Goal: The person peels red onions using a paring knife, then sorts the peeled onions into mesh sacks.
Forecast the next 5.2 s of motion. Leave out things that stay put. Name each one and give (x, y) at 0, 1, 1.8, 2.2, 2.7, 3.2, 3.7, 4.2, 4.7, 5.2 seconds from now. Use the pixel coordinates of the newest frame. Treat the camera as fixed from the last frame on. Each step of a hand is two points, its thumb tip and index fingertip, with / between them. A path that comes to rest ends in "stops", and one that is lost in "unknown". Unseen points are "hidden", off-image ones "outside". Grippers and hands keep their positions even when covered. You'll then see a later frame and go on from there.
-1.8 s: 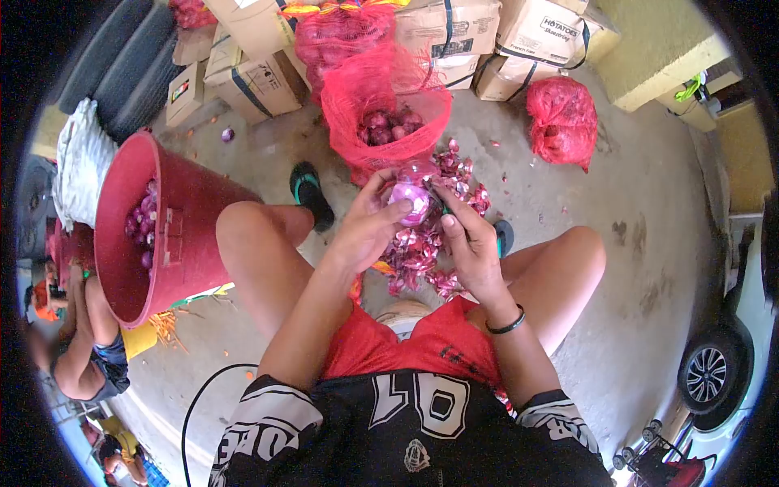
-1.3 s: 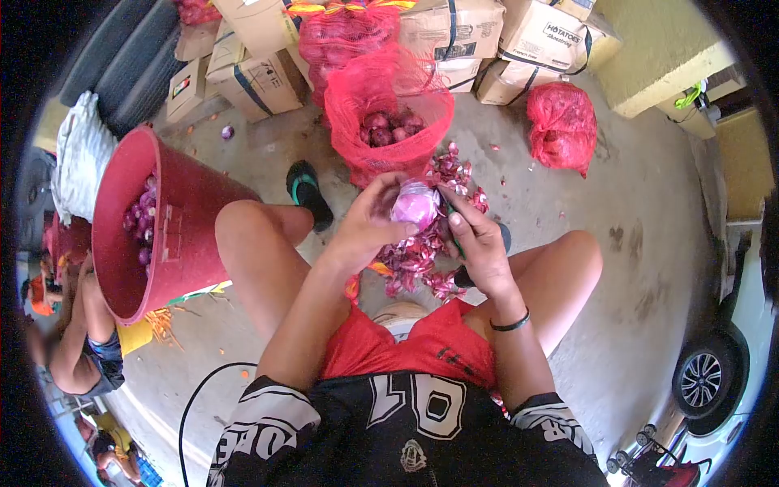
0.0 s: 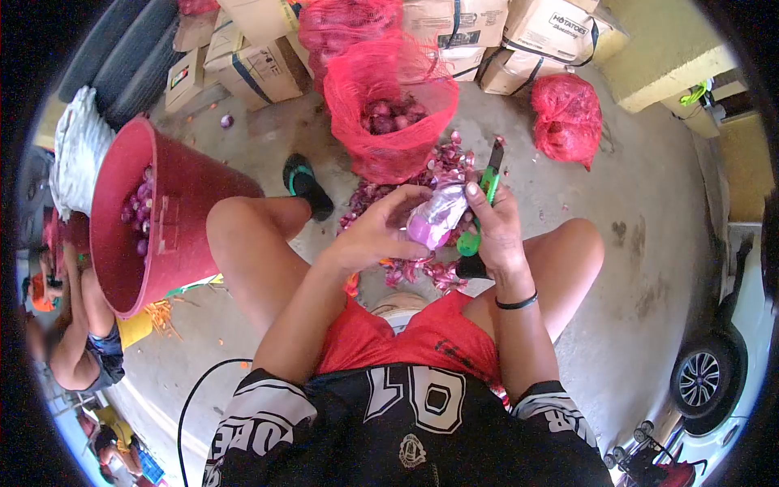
green-handled paring knife: (489, 183) (527, 183) (537, 179) (528, 174) (456, 205) (472, 208) (469, 200) (472, 192) (474, 179) (453, 187)
pale purple onion: (430, 225) (429, 229) (414, 213) (391, 195) (394, 200) (359, 176) (118, 170) (135, 176) stops
dark red onion: hidden hidden hidden hidden hidden hidden hidden hidden (391, 110) (413, 145)
left hand: (427, 255)/(433, 194) (429, 261)/(440, 199) (390, 226)/(410, 173) (397, 210)/(398, 159) (411, 214)/(406, 171) (349, 168)/(358, 148) (185, 89)/(208, 69) (401, 121)/(392, 110) (398, 112)/(381, 96) (407, 154)/(402, 116)
right hand: (469, 186)/(464, 188) (516, 170)/(507, 170) (527, 161)/(518, 170) (514, 169)/(509, 165) (429, 212)/(436, 203) (446, 219)/(452, 211) (451, 206)/(461, 190) (456, 196)/(464, 184) (464, 181)/(471, 155) (451, 201)/(454, 159)

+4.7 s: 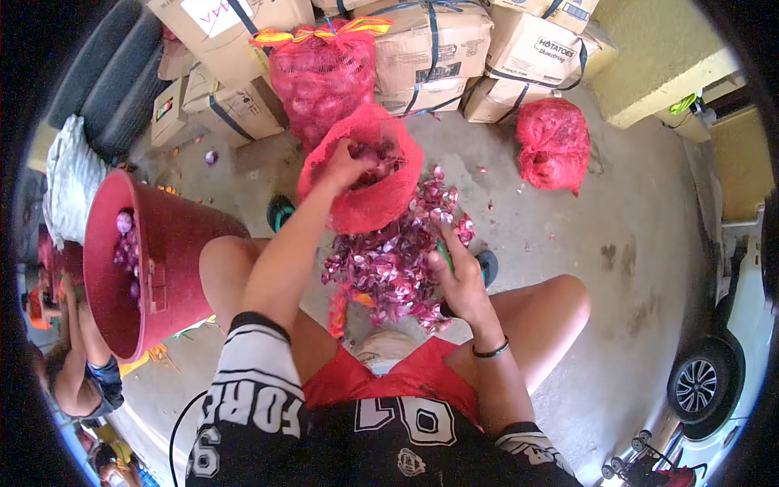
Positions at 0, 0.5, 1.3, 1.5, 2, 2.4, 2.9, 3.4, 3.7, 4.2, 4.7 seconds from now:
green-handled paring knife: (443, 251) (415, 277) (407, 283) (409, 272) (413, 274) (420, 265) (434, 275) (433, 253) (416, 264) (455, 249) (414, 265)
dark red onion: (366, 158) (372, 236) (376, 262) (381, 256) (385, 256) (386, 258) (391, 256) (383, 251) stops
left hand: (373, 162)/(356, 143) (365, 251)/(362, 201) (362, 261)/(368, 239) (378, 260)/(373, 241) (379, 251)/(382, 243) (396, 270)/(390, 239) (390, 270)/(396, 227) (376, 264)/(379, 214) (388, 272)/(383, 220) (386, 268)/(381, 216) (390, 267)/(378, 232)
right hand: (432, 254)/(441, 224) (413, 291)/(416, 247) (399, 288)/(402, 252) (405, 281)/(408, 247) (405, 284)/(410, 246) (419, 277)/(418, 243) (440, 268)/(424, 240) (429, 257)/(435, 225) (416, 280)/(417, 239) (450, 258)/(450, 234) (408, 275)/(421, 237)

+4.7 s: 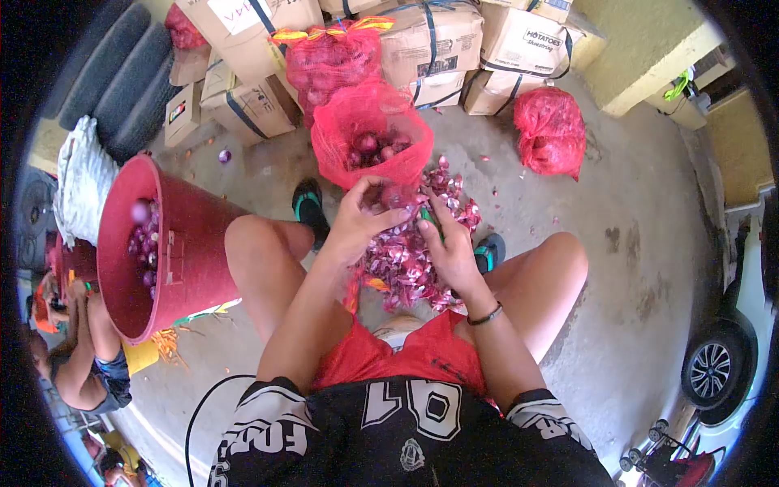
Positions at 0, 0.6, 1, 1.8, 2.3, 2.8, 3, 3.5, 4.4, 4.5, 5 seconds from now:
green-handled paring knife: (426, 214) (440, 214) (419, 217) (443, 228) (465, 219) (435, 217) (432, 236) (428, 230) stops
left hand: (404, 215)/(392, 187) (394, 212)/(386, 174) (403, 216)/(383, 173) (386, 205)/(382, 169) (375, 194)/(385, 168) (398, 210)/(393, 177) (401, 216)/(393, 174) (406, 221)/(396, 178) (387, 193)/(394, 191) (386, 193)/(392, 190) (391, 197)/(395, 192)
right hand: (421, 223)/(431, 190) (435, 226)/(441, 192) (421, 227)/(424, 193) (441, 214)/(436, 185) (470, 206)/(469, 176) (433, 227)/(427, 202) (432, 230)/(424, 208) (423, 232)/(427, 203) (416, 235)/(427, 189) stops

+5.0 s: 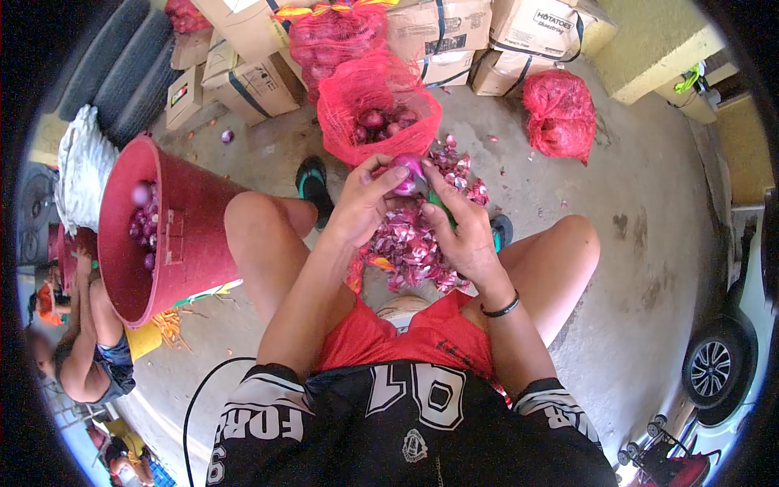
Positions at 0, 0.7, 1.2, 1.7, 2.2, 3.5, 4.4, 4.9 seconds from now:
green-handled paring knife: (435, 200) (475, 195) (434, 192) (434, 191) (431, 201) (454, 201) (481, 189) (497, 182)
dark red onion: (405, 174) (424, 183) (403, 163) (402, 162) (392, 169) (402, 181) (414, 185) (398, 171)
left hand: (398, 168)/(402, 164) (408, 195)/(411, 156) (393, 171)/(390, 142) (394, 172)/(390, 141) (395, 171)/(393, 142) (412, 201)/(395, 149) (410, 203)/(404, 157) (388, 182)/(387, 145)
right hand: (428, 207)/(432, 164) (480, 174)/(482, 146) (429, 202)/(441, 159) (431, 200)/(434, 163) (432, 207)/(419, 179) (452, 190)/(443, 163) (459, 182)/(471, 180) (480, 178)/(484, 172)

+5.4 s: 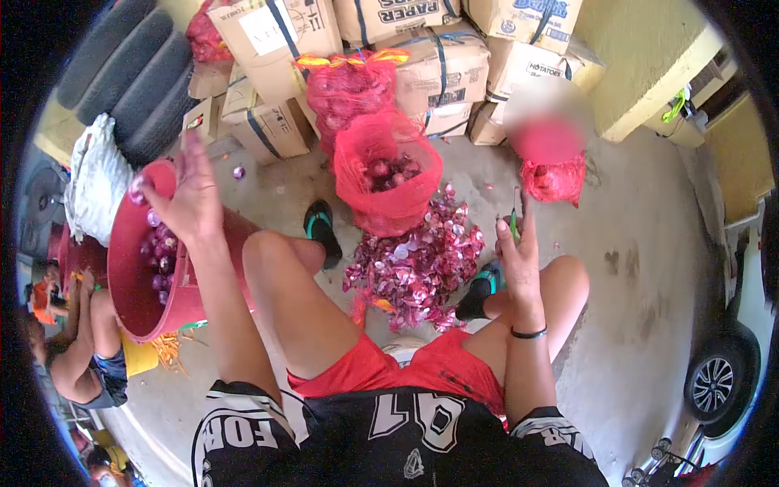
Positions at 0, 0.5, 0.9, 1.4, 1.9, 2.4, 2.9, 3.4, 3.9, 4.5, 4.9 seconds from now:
green-handled paring knife: (514, 224) (724, 305) (731, 263) (728, 288) (723, 285) (719, 266) (717, 259) (545, 227) (488, 221) (463, 216) (447, 229)

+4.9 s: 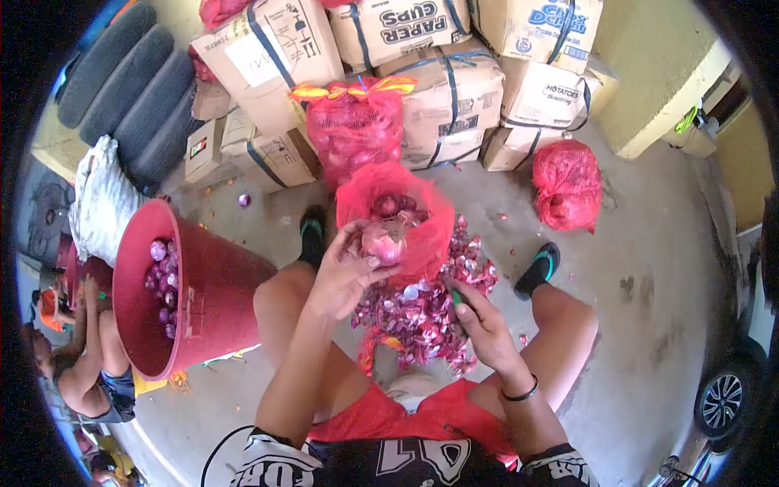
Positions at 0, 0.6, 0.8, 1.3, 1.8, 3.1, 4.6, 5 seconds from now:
green-handled paring knife: (456, 300) (438, 317) (441, 318) (441, 311) (448, 334) (439, 323) (444, 325) (453, 318)
pinkish red onion: (383, 242) (410, 298) (414, 303) (420, 305) (418, 298) (421, 300) (421, 311) (426, 309)
left hand: (376, 260)/(369, 221) (415, 314)/(409, 281) (412, 306)/(415, 288) (416, 308)/(417, 292) (416, 305)/(418, 280) (424, 319)/(415, 288) (416, 315)/(420, 298) (430, 324)/(428, 300)
right hand: (455, 310)/(450, 285) (431, 325)/(441, 292) (434, 326)/(441, 297) (440, 318)/(441, 295) (451, 320)/(437, 303) (432, 329)/(447, 289) (436, 334)/(440, 301) (445, 322)/(447, 295)

